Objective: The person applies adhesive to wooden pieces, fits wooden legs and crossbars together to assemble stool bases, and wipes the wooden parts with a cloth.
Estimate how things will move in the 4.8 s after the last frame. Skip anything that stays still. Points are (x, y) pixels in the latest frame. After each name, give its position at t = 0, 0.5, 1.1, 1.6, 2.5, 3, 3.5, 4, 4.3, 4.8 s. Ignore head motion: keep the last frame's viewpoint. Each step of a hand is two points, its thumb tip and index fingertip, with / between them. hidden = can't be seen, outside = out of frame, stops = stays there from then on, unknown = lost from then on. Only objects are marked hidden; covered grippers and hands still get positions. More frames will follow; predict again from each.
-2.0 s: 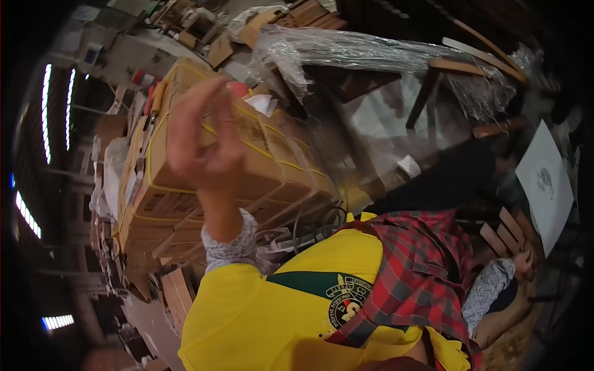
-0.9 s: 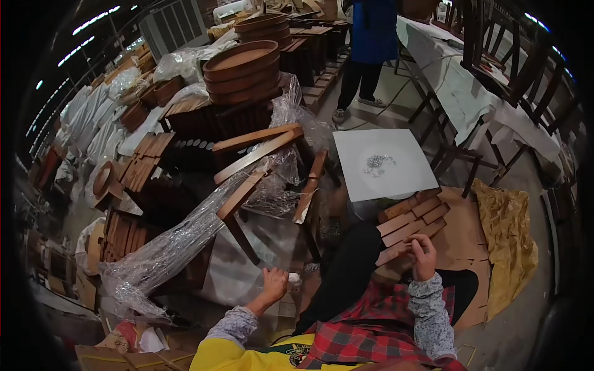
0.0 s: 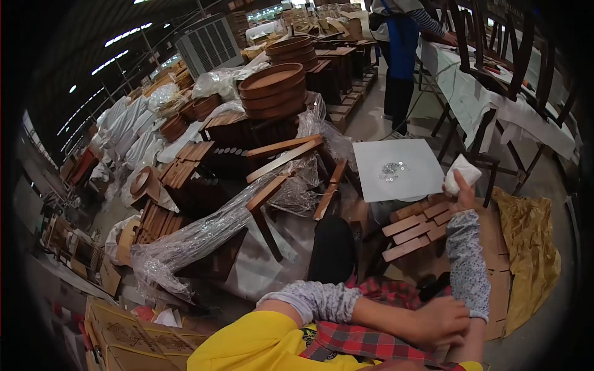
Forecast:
white plastic glue bag: (462, 173) (473, 180) (518, 186) (516, 190) (452, 238) (449, 239) (436, 250) stops
left hand: (457, 341)/(461, 327) (469, 307)/(469, 296) (459, 335)/(467, 317) outside (413, 201)/(412, 199) (412, 199)/(410, 197) (411, 206)/(406, 203) stops
right hand: (456, 170)/(458, 166) (479, 172)/(485, 174) (515, 181)/(519, 183) (517, 188)/(516, 181) (445, 235)/(455, 219) (444, 230)/(452, 218) (435, 236)/(438, 236) (432, 239)/(434, 241) stops

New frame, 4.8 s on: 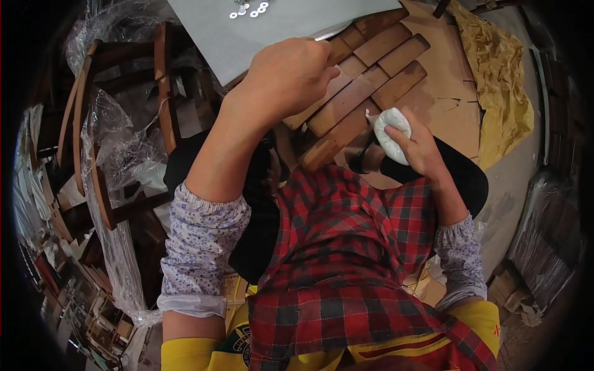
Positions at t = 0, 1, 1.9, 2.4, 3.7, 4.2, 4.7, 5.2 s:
white plastic glue bag: (393, 133) (401, 88) (407, 85) (378, 78) (378, 46) (378, 45) (372, 32) (434, 103)
right hand: (388, 128)/(394, 123) (394, 77)/(396, 72) (399, 74)/(402, 72) (371, 70)/(373, 67) (370, 35)/(374, 35) (370, 34)/(371, 30) (362, 29)/(367, 23) (456, 109)/(441, 66)

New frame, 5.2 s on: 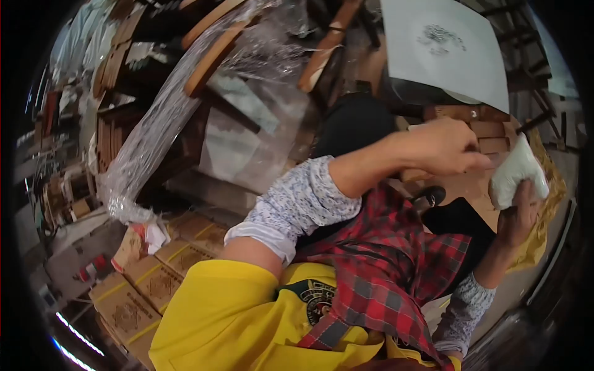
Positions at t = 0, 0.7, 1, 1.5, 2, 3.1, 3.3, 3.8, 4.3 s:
white plastic glue bag: (518, 173) (263, 159) (292, 163) stops
left hand: (483, 169)/(471, 153) (270, 167)/(263, 155) (290, 168)/(290, 156) (261, 175)/(257, 167) (185, 163)/(184, 155) (192, 78)/(184, 68) (190, 69)/(185, 61) (208, 50)/(200, 38) (250, 36)/(242, 23)
right hand: (529, 180)/(528, 157) (335, 177)/(331, 155) (333, 172)/(329, 152) (315, 164)/(309, 148) (280, 188)/(277, 185) (293, 167)/(289, 164) (296, 170)/(291, 164) unknown

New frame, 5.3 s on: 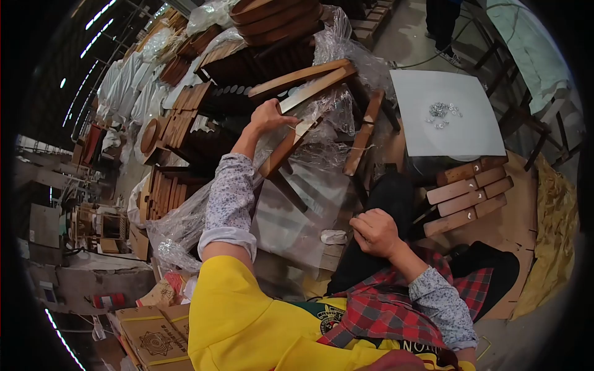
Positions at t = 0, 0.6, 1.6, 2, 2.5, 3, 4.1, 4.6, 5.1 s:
wooden leg frame with smooth curved crossbar: (316, 88) outside (505, 22) hidden hidden (536, 287) (530, 260) (526, 260) (522, 271)
wooden leg frame with notched crossbar: (470, 215) (470, 215) (470, 215) (470, 215) (470, 215) (478, 219) (528, 275) (530, 279) (528, 279)
left hand: (295, 120)/(276, 115) (178, 75)/(151, 53) unknown
right hand: (358, 230)/(355, 224) (430, 114)/(460, 80) (506, 203)/(542, 178) (542, 285)/(556, 268) (548, 287)/(557, 279) (530, 289)/(529, 291) (519, 303)/(533, 295) (517, 304)/(530, 294) (529, 291)/(532, 287)

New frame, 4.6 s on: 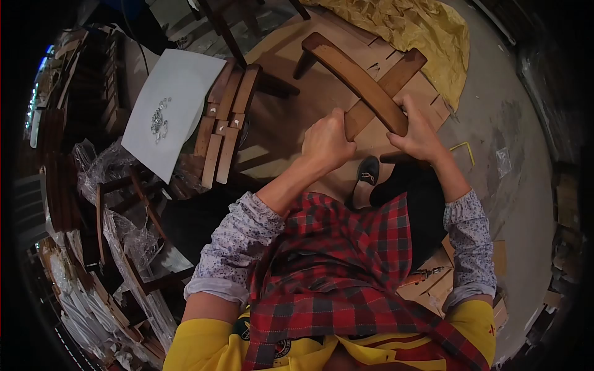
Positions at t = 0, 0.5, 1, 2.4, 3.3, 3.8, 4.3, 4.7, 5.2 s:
wooden leg frame with smooth curved crossbar: (360, 82) (379, 89) (401, 82) (416, 80) stops
wooden leg frame with notched crossbar: (382, 91) (388, 88) (395, 86) (411, 80) stops
wooden leg frame with smooth curved crossbar: (99, 218) (99, 218) (99, 218) (99, 218) (106, 209) (56, 237) hidden hidden hidden
left hand: (345, 141)/(339, 123) (360, 126)/(352, 108) (370, 125)/(358, 100) (163, 248)/(159, 246) (108, 244)/(104, 241) (67, 285)/(58, 284) unknown
right hand: (392, 133)/(396, 105) (392, 103)/(397, 91) (399, 80)/(400, 81) (389, 117)/(391, 110) (388, 119)/(389, 116) (294, 130)/(293, 124) unknown

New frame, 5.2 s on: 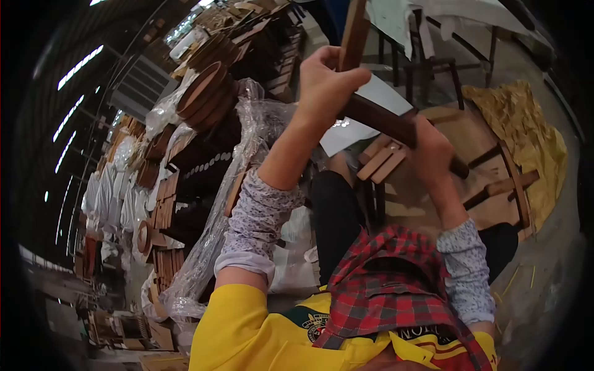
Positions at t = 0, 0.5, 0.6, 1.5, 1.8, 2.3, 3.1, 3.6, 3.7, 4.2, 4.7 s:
wooden leg frame with smooth curved crossbar: (355, 32) (421, 101) (423, 114) (497, 180) (490, 176) (439, 165) (412, 166) (413, 173) (415, 175) (416, 176) (420, 173)
wooden leg frame with notched crossbar: (392, 162) (392, 162) (392, 162) (392, 162) (396, 171) (401, 172) (411, 175) (414, 180) (414, 179) (417, 179) (419, 175)
left hand: (368, 72)/(354, 57) (393, 162)/(378, 143) (401, 171)/(386, 152) (370, 196)/(369, 182) (380, 195)/(377, 183) (378, 190)/(378, 181) (381, 188)/(384, 181) (384, 188)/(387, 181) (383, 189)/(387, 180) (387, 181)/(389, 166) (387, 176)/(385, 159)
right hand: (410, 135)/(416, 130) (379, 139)/(391, 132) (384, 146)/(396, 140) (482, 215)/(483, 196) (469, 210)/(475, 193) (427, 193)/(434, 174) (407, 183)/(417, 160) (408, 189)/(424, 171) (412, 184)/(430, 179) (415, 183)/(419, 182) (418, 181)/(422, 181)

